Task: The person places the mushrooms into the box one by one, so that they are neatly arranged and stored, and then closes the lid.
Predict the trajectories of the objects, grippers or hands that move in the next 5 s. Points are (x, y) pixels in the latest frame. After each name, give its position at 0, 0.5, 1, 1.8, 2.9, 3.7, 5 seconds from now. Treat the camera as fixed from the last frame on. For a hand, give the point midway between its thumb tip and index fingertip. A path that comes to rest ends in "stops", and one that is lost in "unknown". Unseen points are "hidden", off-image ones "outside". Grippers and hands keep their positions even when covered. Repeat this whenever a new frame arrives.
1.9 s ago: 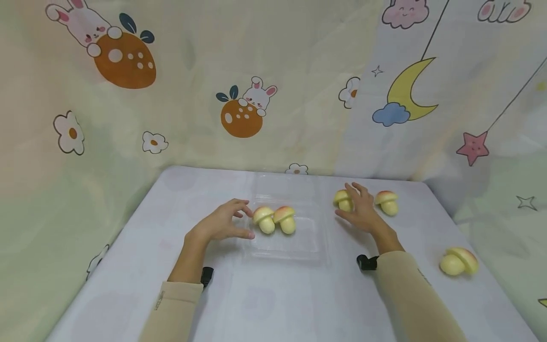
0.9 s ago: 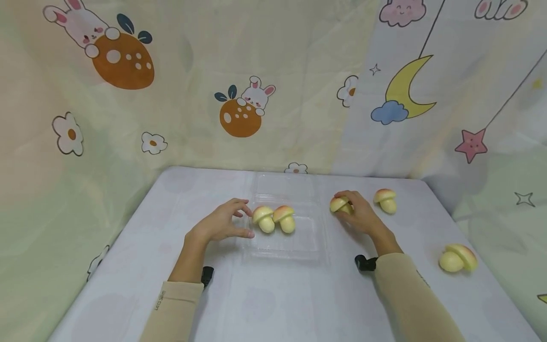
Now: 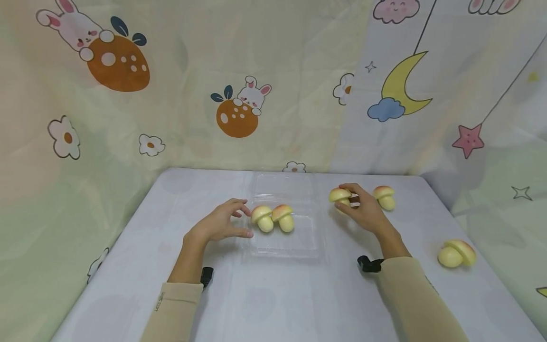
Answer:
yellow toy mushroom with pink cap: (340, 198) (335, 198) (332, 200) (318, 201) (304, 206) (302, 214) (302, 219)
right hand: (341, 197) (336, 197) (334, 200) (321, 201) (306, 207) (303, 214) (302, 217)

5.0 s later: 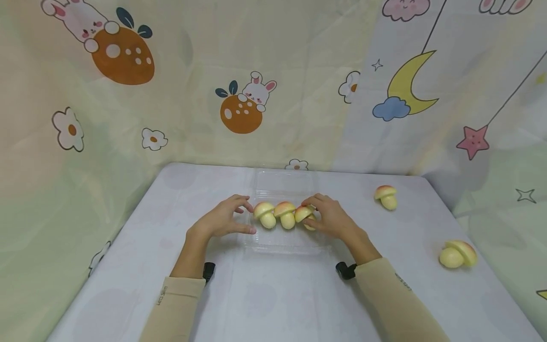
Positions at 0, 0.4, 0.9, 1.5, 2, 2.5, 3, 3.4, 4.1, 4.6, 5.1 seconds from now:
yellow toy mushroom with pink cap: (386, 197) (386, 197) (386, 197) (386, 197) (386, 197) (386, 197) (386, 197) (386, 197) (386, 196) (381, 199) (374, 201)
right hand: (305, 215) (303, 213) (311, 208) (328, 205) (352, 203) (369, 199) (378, 196) (383, 197) (385, 198) (381, 200) (376, 201)

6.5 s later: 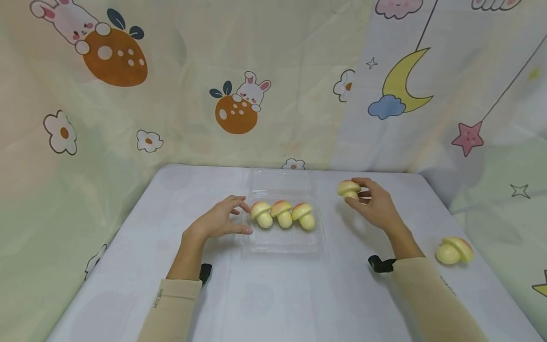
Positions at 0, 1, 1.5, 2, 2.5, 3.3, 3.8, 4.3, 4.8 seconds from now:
yellow toy mushroom with pink cap: (350, 192) (327, 197) (313, 201) (299, 209) (291, 217) (282, 228) (279, 230) (278, 231) (277, 235)
right hand: (352, 190) (330, 198) (315, 202) (301, 210) (292, 217) (283, 228) (279, 232) (279, 233) (290, 226)

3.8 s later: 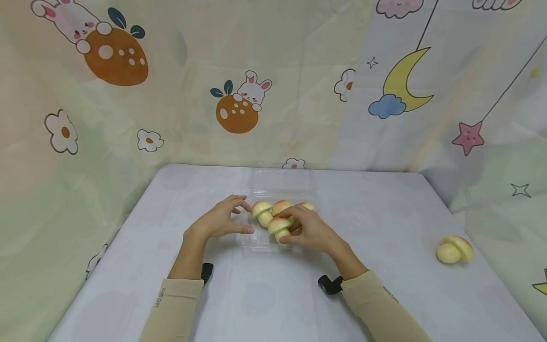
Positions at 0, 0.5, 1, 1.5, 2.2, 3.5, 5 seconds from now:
right hand: (280, 231) (280, 232) (291, 226) (302, 224) (331, 218) (379, 221) (436, 235)

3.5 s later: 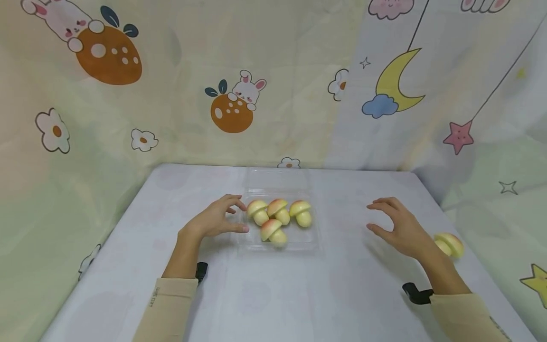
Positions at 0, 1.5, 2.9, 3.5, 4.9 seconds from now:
yellow toy mushroom with pink cap: (448, 246) (448, 246) (433, 244) (416, 235) (357, 215)
right hand: (372, 219) (427, 232) (430, 242) (408, 233) (356, 216)

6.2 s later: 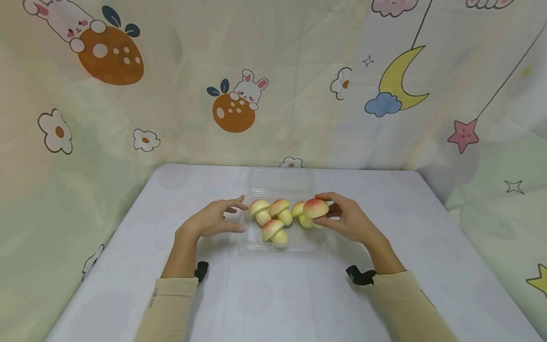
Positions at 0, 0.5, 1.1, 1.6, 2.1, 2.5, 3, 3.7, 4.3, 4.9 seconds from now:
yellow toy mushroom with pink cap: (316, 211) (305, 214) (299, 220) (300, 222) (299, 227) stops
left hand: (248, 220) (248, 221) (247, 220) (247, 220) (247, 220) (248, 219) (248, 217) (245, 195) (255, 179) (256, 168)
right hand: (317, 211) (309, 214) (300, 219) (300, 221) (299, 226) (297, 228) (298, 228) (305, 202) (312, 175) (316, 165)

